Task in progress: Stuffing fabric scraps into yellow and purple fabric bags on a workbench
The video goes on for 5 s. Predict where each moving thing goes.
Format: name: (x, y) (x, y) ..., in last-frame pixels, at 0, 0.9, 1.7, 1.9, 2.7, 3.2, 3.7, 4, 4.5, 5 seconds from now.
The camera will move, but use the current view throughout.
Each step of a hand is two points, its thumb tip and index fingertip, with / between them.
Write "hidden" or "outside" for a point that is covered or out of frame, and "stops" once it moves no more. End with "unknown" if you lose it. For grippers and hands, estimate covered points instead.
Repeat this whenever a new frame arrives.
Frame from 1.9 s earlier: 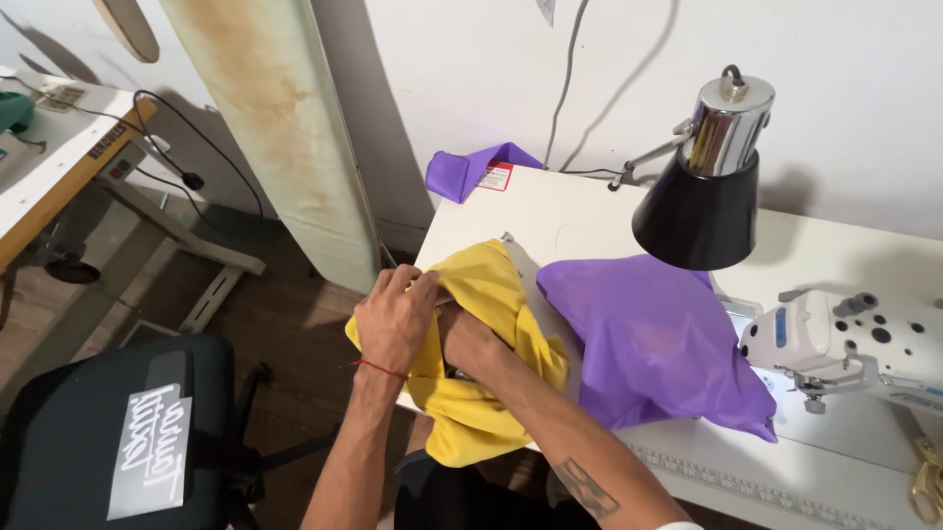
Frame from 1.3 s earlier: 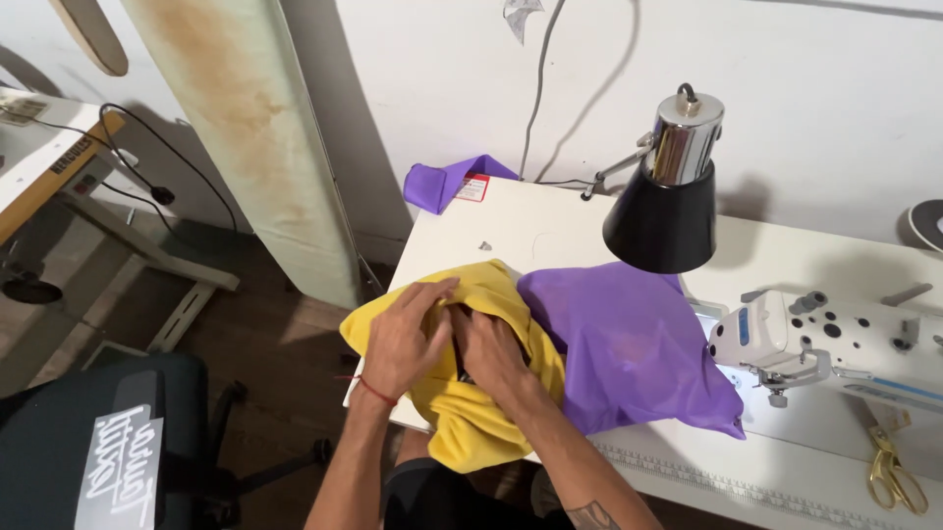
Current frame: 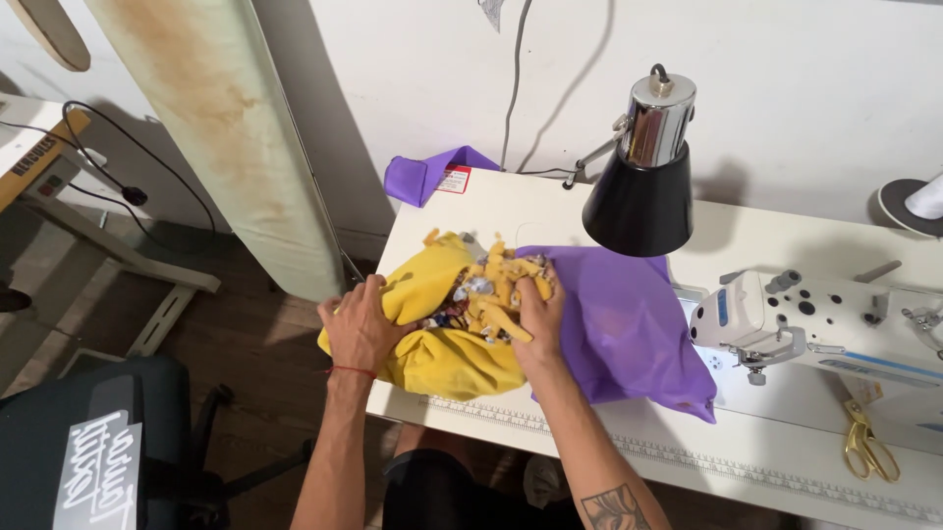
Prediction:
purple fabric bag: (619, 327) (619, 327) (670, 335) (692, 342) (713, 336) (710, 339) (706, 332) (690, 327) (678, 322) (657, 313)
bunch of mostly yellow fabric scraps: (504, 290) (649, 333) (726, 471) (739, 469) (652, 398) (638, 412) (620, 398) (644, 376) (623, 385) (613, 387)
left hand: (420, 329)/(382, 290) (451, 343)/(423, 273) (651, 410)/(661, 404) (665, 406)/(674, 401) (648, 386)/(642, 391) (642, 406)/(645, 401) (618, 375)/(623, 354) (617, 387)/(643, 369) (615, 392)/(635, 369) (610, 376)/(628, 379)
right hand: (514, 279)/(520, 262) (708, 319)/(682, 307) (803, 496)/(770, 441) (811, 486)/(783, 445) (615, 419)/(664, 398) (620, 425)/(635, 431) (607, 419)/(618, 421) (630, 386)/(630, 386) (622, 396)/(650, 342) (605, 406)/(621, 364)

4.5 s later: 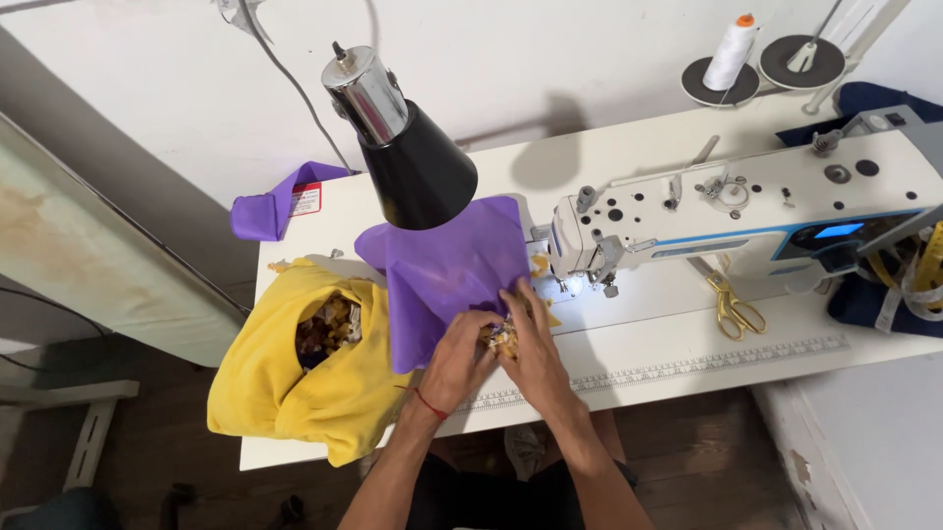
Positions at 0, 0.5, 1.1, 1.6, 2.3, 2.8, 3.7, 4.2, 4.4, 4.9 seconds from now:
purple fabric bag: (454, 277) (447, 273) (473, 245) (478, 255) (460, 258) (461, 262) (448, 271) (431, 275) (441, 271) (424, 257)
bunch of mostly yellow fabric scraps: (504, 339) (500, 343) (492, 314) (495, 333) (471, 329) (473, 332) (453, 320) (449, 327) (456, 303) (456, 303)
left hand: (496, 349)/(502, 321) (481, 337)/(496, 333) (459, 315)/(462, 294) (484, 328)/(477, 307) (465, 315)/(453, 314) (472, 337)/(468, 322) (466, 333)/(459, 294) (449, 320)/(447, 298) (453, 312)/(444, 293) (457, 295)/(449, 270)
right hand: (501, 350)/(503, 292) (501, 362)/(500, 319) (489, 334)/(503, 286) (506, 335)/(500, 306) (480, 348)/(473, 283) (490, 294)/(502, 291) (470, 327)/(462, 324) (481, 327)/(454, 319) (524, 321)/(515, 302) (517, 338)/(510, 321)

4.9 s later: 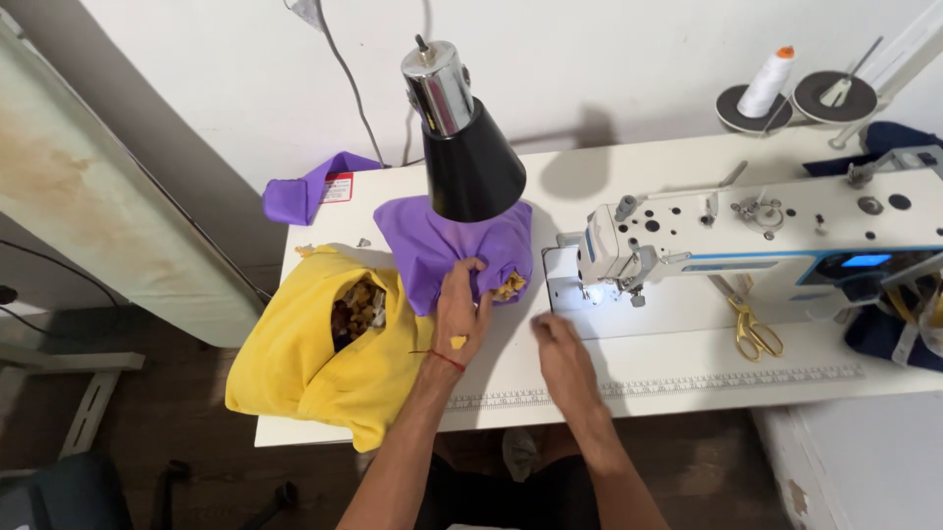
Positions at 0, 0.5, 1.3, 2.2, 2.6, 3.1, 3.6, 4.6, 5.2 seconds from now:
yellow fabric bag: (329, 347) (329, 347) (329, 347) (329, 347) (329, 347) (329, 347) (346, 349) (361, 363) (352, 365)
purple fabric bag: (457, 253) (468, 260) (471, 262) (488, 259) (493, 266) (490, 266) (502, 245) stops
left hand: (485, 293)/(481, 267) (494, 303)/(493, 282) (465, 282)/(463, 271) (493, 301)/(489, 273) (492, 300)/(485, 290) (500, 312)/(500, 318) (391, 366)/(362, 304) (389, 405)/(354, 359) (384, 390)/(353, 343)
right hand: (537, 341)/(532, 324) (513, 304)/(513, 297) (512, 311)/(487, 289) (512, 318)/(524, 298) (463, 352)/(447, 333) (525, 320)/(525, 328) (516, 340)/(515, 321) (337, 258)/(317, 235) (323, 237)/(322, 242)

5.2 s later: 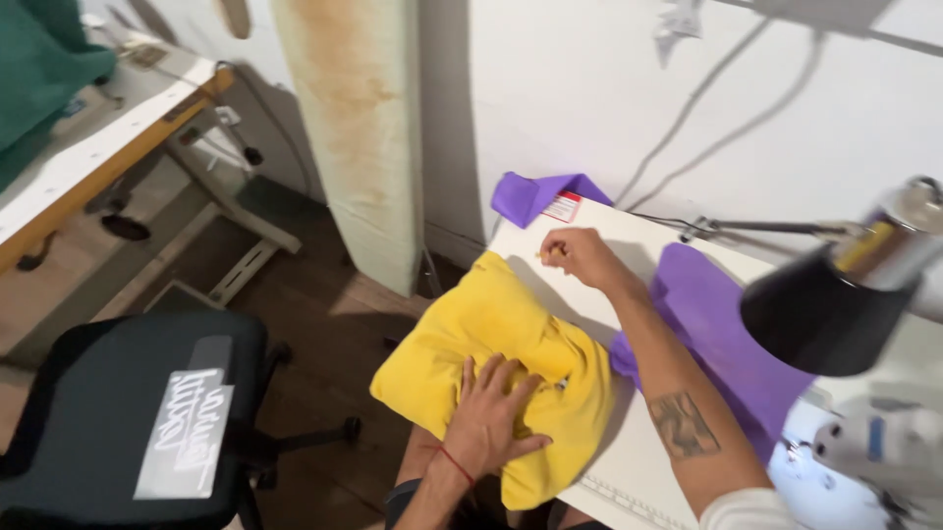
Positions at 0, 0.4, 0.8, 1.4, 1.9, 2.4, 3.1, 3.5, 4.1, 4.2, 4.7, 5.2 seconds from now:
yellow fabric bag: (494, 375) (505, 351) (494, 350) stops
purple fabric bag: (715, 342) (715, 342) (728, 347) (707, 344) (694, 378) (699, 394) (707, 388) (726, 431) outside outside outside (774, 482)
small yellow fabric scrap: (545, 255) (716, 470) (752, 435) hidden hidden hidden hidden hidden hidden hidden hidden hidden
left hand: (549, 443)/(539, 380) (650, 421)/(635, 374) (720, 403)/(713, 405) (722, 409)/(718, 410) (684, 462)/(686, 456) (690, 494)/(685, 471) (731, 456)/(733, 446) outside/(799, 515) (750, 507)/(725, 331) outside/(725, 350) outside/(732, 435) (701, 458)/(711, 417)
right hand: (551, 260)/(548, 264) (697, 471)/(713, 458) (745, 462)/(755, 444) (729, 407)/(751, 412) (716, 465)/(736, 448) (726, 488)/(755, 481) outside/(794, 523) outside/(737, 529) outside outside outside outside

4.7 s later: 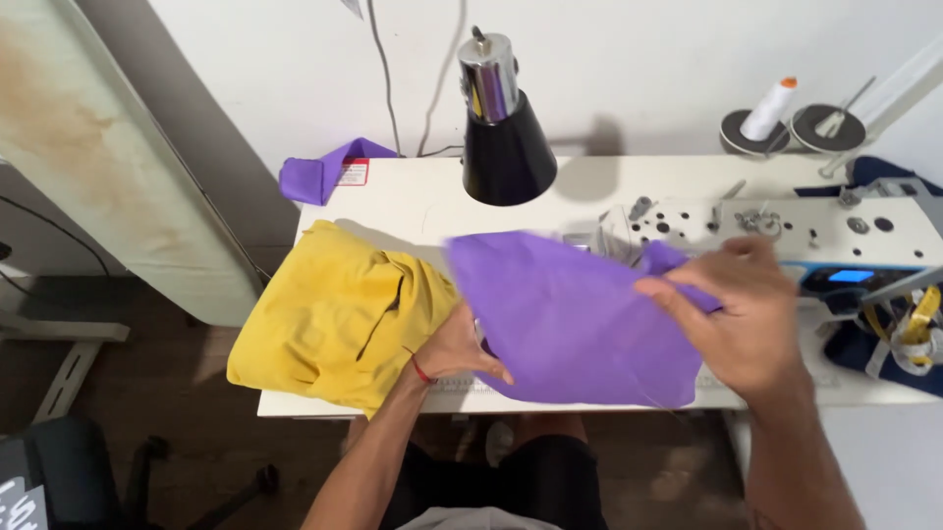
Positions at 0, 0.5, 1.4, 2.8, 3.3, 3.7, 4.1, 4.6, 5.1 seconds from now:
purple fabric bag: (578, 319) (533, 296) (450, 237) stops
left hand: (518, 381)/(506, 281) (494, 310)/(490, 276) (387, 330)/(359, 297) (315, 312)/(317, 313) (297, 304)/(299, 304) (284, 284)/(286, 285) (294, 282)/(294, 283) (264, 276)/(264, 276) (274, 272)/(274, 272)
right hand: (637, 290)/(659, 299) (611, 337)/(595, 293) (455, 353)/(437, 345) (393, 367)/(368, 332) (377, 358)/(383, 348) (330, 354)/(331, 331) (327, 316)/(323, 309) (372, 313)/(373, 314) (411, 328)/(414, 336)

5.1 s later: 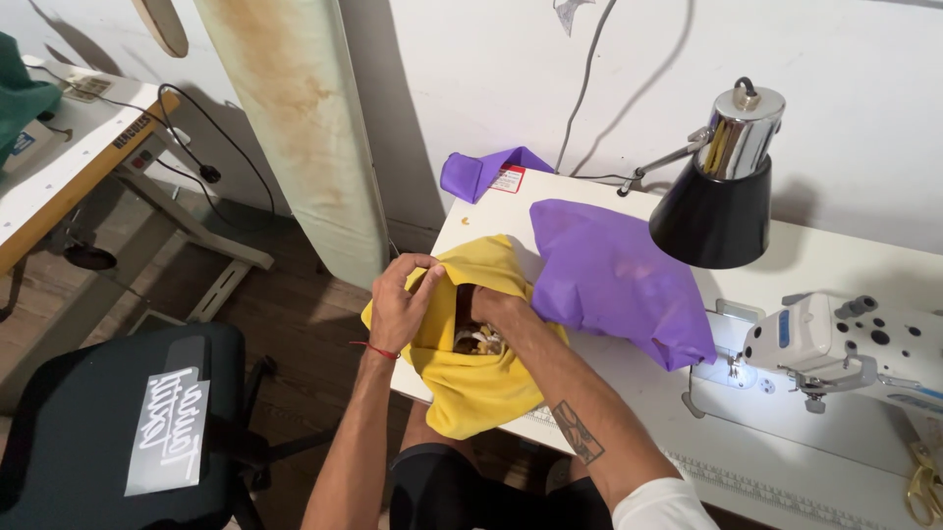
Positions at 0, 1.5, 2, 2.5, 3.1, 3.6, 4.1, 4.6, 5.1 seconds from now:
yellow fabric bag: (469, 336) (463, 366) (463, 368) (479, 353) (483, 340) stops
bunch of multicolored fabric scraps: hidden (478, 358) (499, 358) (498, 320) (504, 359) (509, 324) (520, 309) stops
left hand: (441, 268)/(440, 268) (418, 274)/(415, 290) (420, 285)/(415, 298) (431, 267)/(429, 252) (505, 312)/(518, 304) (504, 336)/(512, 324) (510, 352)/(504, 310) (512, 388)/(524, 290) (515, 373)/(531, 292)
right hand: (534, 352)/(535, 361) (480, 351)/(477, 346) (499, 352)/(505, 345) (480, 355)/(499, 292) (483, 396)/(506, 317) (505, 352)/(526, 283) (502, 367)/(501, 309) (509, 349)/(514, 314) (513, 347)/(518, 315)

